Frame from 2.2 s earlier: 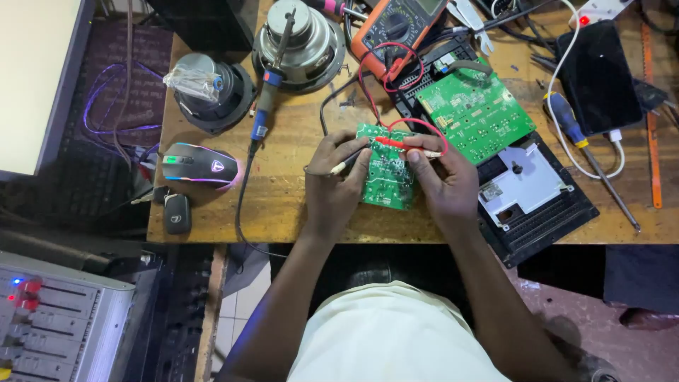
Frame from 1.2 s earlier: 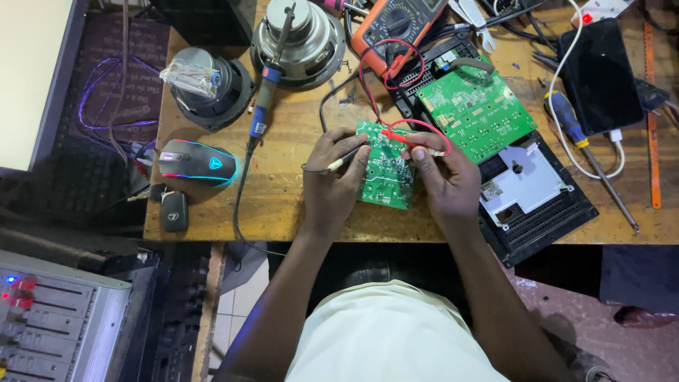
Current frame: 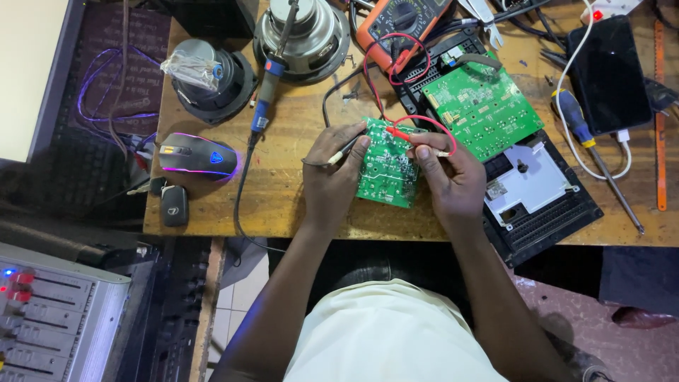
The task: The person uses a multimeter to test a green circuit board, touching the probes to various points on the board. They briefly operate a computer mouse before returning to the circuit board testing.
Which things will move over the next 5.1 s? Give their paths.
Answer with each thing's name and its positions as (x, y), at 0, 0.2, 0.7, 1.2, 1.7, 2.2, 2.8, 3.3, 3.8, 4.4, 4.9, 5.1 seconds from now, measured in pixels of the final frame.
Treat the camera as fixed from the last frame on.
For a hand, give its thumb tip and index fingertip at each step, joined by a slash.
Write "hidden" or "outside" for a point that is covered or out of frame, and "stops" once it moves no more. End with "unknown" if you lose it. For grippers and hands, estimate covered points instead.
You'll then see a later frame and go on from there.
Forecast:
right hand: (419, 145)/(410, 135) (420, 145)/(411, 135) (426, 147)/(415, 138) (426, 144)/(414, 137) (429, 144)/(416, 136) (425, 143)/(416, 132) (419, 143)/(411, 133) (421, 143)/(410, 136) (425, 142)/(412, 132) (424, 144)/(412, 135) (433, 142)/(420, 134) (433, 141)/(419, 135)

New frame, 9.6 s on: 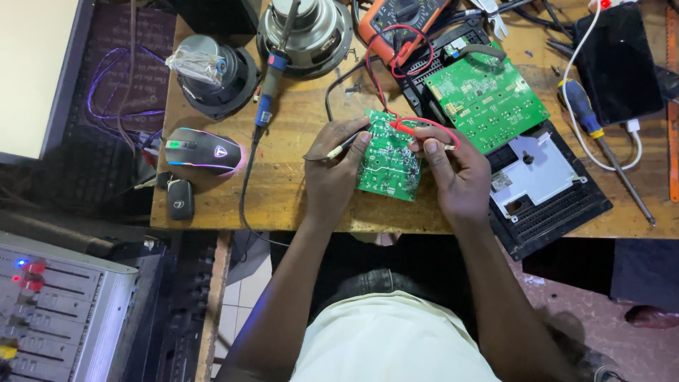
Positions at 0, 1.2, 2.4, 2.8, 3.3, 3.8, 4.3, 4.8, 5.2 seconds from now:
small green circuit board: (392, 156) (374, 241) (354, 234) (360, 228) (362, 235) (372, 234) (381, 236) (382, 228) (376, 223)
left hand: (371, 132)/(368, 118) (366, 134)/(365, 122) (361, 133)/(361, 130) (363, 134)/(364, 131) (365, 135)/(366, 132) (375, 144)/(375, 136) (375, 143)/(376, 136) (359, 135)/(362, 129) (354, 134)/(357, 128)
right hand: (428, 139)/(416, 130) (424, 149)/(417, 135) (429, 146)/(417, 137) (431, 147)/(421, 137) (430, 148)/(419, 137) (430, 147)/(419, 135) (429, 145)/(418, 136) (432, 146)/(421, 131) (422, 153)/(411, 142)

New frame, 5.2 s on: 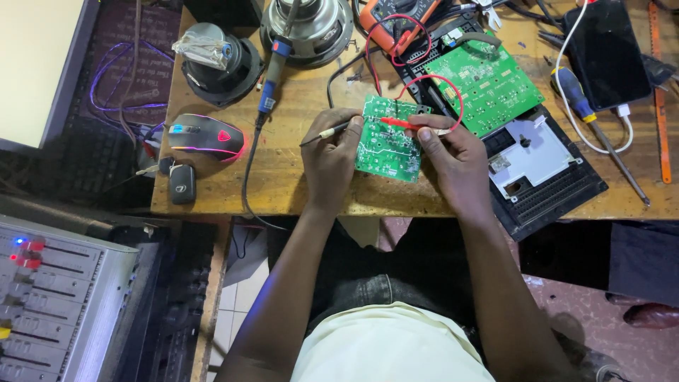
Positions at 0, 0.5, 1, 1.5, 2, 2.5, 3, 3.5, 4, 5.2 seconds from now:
red multimeter probe: (410, 125) (408, 126) (416, 120) (416, 122) (412, 124) (411, 123) (294, 148) (315, 233) stops
black multimeter probe with cream end: (337, 129) (334, 130) (340, 127) (355, 128) (357, 133) (253, 168) (133, 213) (88, 304) stops
computer mouse with RGB lights: (206, 136) (206, 136) (206, 136) (206, 136) (206, 136) (206, 136) (206, 136) (206, 136) (229, 118) (231, 117)
left hand: (356, 116)/(359, 110) (357, 115)/(359, 111) (361, 116)/(364, 111) (365, 118)/(366, 112) (365, 117)/(367, 113) (333, 119)/(339, 110) (267, 138)/(272, 132) (231, 173)/(208, 153) (227, 194)/(235, 179) (234, 194)/(243, 182)
right hand: (423, 132)/(412, 123) (423, 131)/(412, 121) (426, 127)/(414, 117) (419, 133)/(409, 121) (416, 128)/(404, 118) (431, 117)/(426, 103) (340, 120)/(340, 152) (157, 125)/(139, 116) (198, 160)/(169, 139) (200, 153)/(168, 135)

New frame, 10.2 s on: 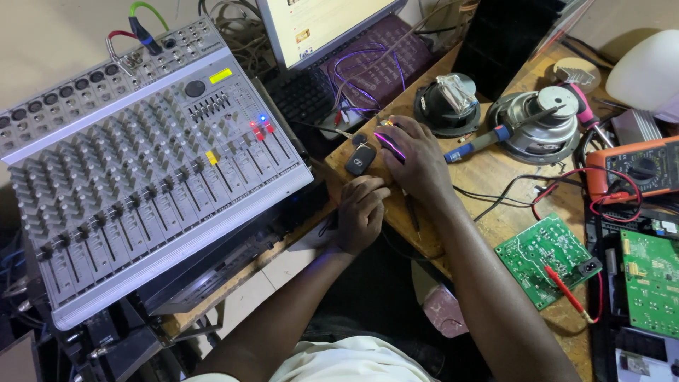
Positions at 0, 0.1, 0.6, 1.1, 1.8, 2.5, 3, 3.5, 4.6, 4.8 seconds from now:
red multimeter probe: (567, 292) (567, 292) (567, 292) (567, 292) (567, 292) (567, 292) (567, 292) (625, 282) (676, 323) (677, 325)
black multimeter probe with cream end: (412, 213) (412, 213) (412, 213) (412, 213) (412, 213) (412, 213) (412, 213) (412, 213) (595, 229) (590, 233)
computer mouse with RGB lights: (398, 140) (398, 140) (397, 141) (396, 141) (396, 141) (399, 140) (412, 140) stops
left hand: (377, 197)/(392, 193) (377, 197)/(392, 193) (378, 198)/(392, 194) (376, 198)/(392, 194) (376, 198)/(391, 194) (380, 193)/(390, 189) (374, 181)/(388, 176) (497, 213)/(513, 202) (590, 245)/(589, 231) (585, 249)/(583, 237)
right hand: (383, 153)/(378, 127) (382, 154)/(377, 128) (379, 153)/(375, 128) (378, 154)/(375, 128) (379, 153)/(376, 129) (389, 152)/(391, 126) (481, 179)/(472, 170) (611, 286)/(622, 269) (627, 313)/(643, 311) outside/(658, 315)

